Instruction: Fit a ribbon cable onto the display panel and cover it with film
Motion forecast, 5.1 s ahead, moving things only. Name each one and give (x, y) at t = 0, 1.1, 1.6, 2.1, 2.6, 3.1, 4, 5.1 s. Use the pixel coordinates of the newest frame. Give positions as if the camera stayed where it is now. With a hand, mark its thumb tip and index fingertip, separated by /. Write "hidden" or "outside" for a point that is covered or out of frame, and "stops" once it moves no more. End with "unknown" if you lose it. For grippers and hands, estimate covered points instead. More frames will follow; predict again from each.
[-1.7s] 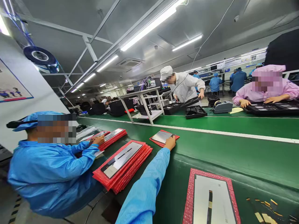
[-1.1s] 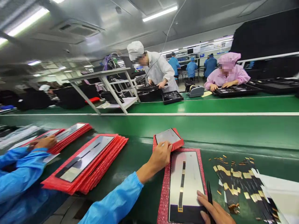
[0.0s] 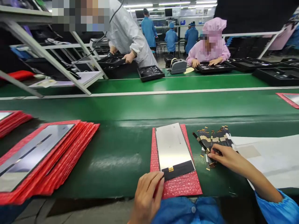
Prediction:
black and gold ribbon cable: (202, 144) (175, 143) (182, 141) (177, 144) (169, 145) (168, 145) (169, 146) (171, 146)
black tweezers: (217, 152) (182, 150) (187, 149) (184, 154) (175, 152) (175, 153) (175, 153) (197, 166)
left hand: (163, 184)/(166, 174) (167, 191)/(168, 178) (179, 201)/(186, 198) (169, 183)/(169, 175) (167, 182)/(167, 175) (167, 182)/(167, 175) (169, 182)/(169, 171) (172, 187)/(172, 172)
right hand: (209, 155)/(215, 157) (171, 157)/(175, 159) (176, 152)/(177, 155) (173, 163)/(179, 165) (168, 163)/(173, 163) (169, 164)/(172, 164) (168, 161)/(171, 163) (186, 171)/(186, 171)

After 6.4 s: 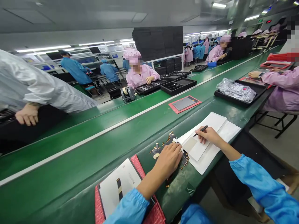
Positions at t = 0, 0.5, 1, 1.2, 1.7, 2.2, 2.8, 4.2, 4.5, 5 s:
black tweezers: (200, 131) (201, 133) (203, 133) (202, 133) (202, 133) (202, 136) (217, 166) (162, 184) (162, 187) (162, 189)
silver-grey film patch: (190, 145) (190, 145) (190, 145) (190, 145) (190, 145) (191, 148) (187, 181) (143, 210) stops
white backing sheet: (206, 134) (206, 134) (206, 134) (206, 134) (206, 139) (202, 137) (199, 137) (193, 141) stops
left hand: (183, 156)/(184, 149) (193, 154)/(195, 145) (193, 154)/(195, 143) (192, 155)/(195, 144) (195, 138)/(196, 130) (194, 135)/(195, 132) (188, 132)/(188, 131) outside outside outside
right hand: (196, 131)/(198, 135) (198, 135)/(199, 136) (199, 136)/(199, 137) (199, 135)/(200, 136) (198, 136)/(203, 139) (199, 139)/(199, 142) (204, 169)/(206, 171) (154, 191)/(158, 195) (154, 194)/(155, 197) (155, 195)/(154, 196)

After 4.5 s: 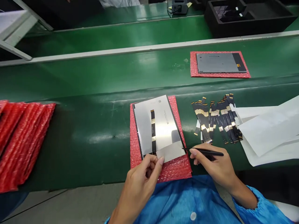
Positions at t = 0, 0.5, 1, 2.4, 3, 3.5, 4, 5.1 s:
left hand: (163, 162)/(160, 167) (164, 163)/(161, 167) (164, 162)/(160, 164) (164, 162)/(160, 166) (164, 162)/(160, 165) (164, 161)/(160, 165) (164, 162)/(158, 164) (179, 170)/(187, 156)
right hand: (193, 151)/(191, 153) (192, 152)/(189, 151) (192, 153)/(190, 151) (192, 153)/(190, 149) (192, 154)/(190, 150) (192, 154)/(190, 149) (191, 154)/(190, 150) (196, 148)/(193, 142)

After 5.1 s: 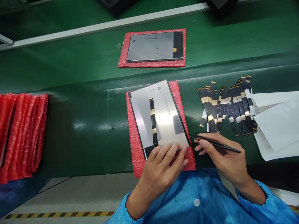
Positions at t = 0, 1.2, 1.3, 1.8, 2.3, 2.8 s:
display panel on red bubble wrap: (158, 118) (158, 118) (158, 118) (158, 118) (159, 125) (163, 118)
black tweezers: (216, 143) (200, 154) (200, 153) (200, 153) (198, 153) hidden
left hand: (182, 162)/(191, 150) (173, 157)/(174, 140) (167, 156)/(167, 140) (169, 167)/(169, 152) (139, 140)/(138, 134) (132, 112)/(133, 111)
right hand: (202, 142)/(198, 136) (195, 156)/(183, 147) (195, 156)/(183, 147) (193, 156)/(183, 148) (192, 156)/(182, 151) unknown

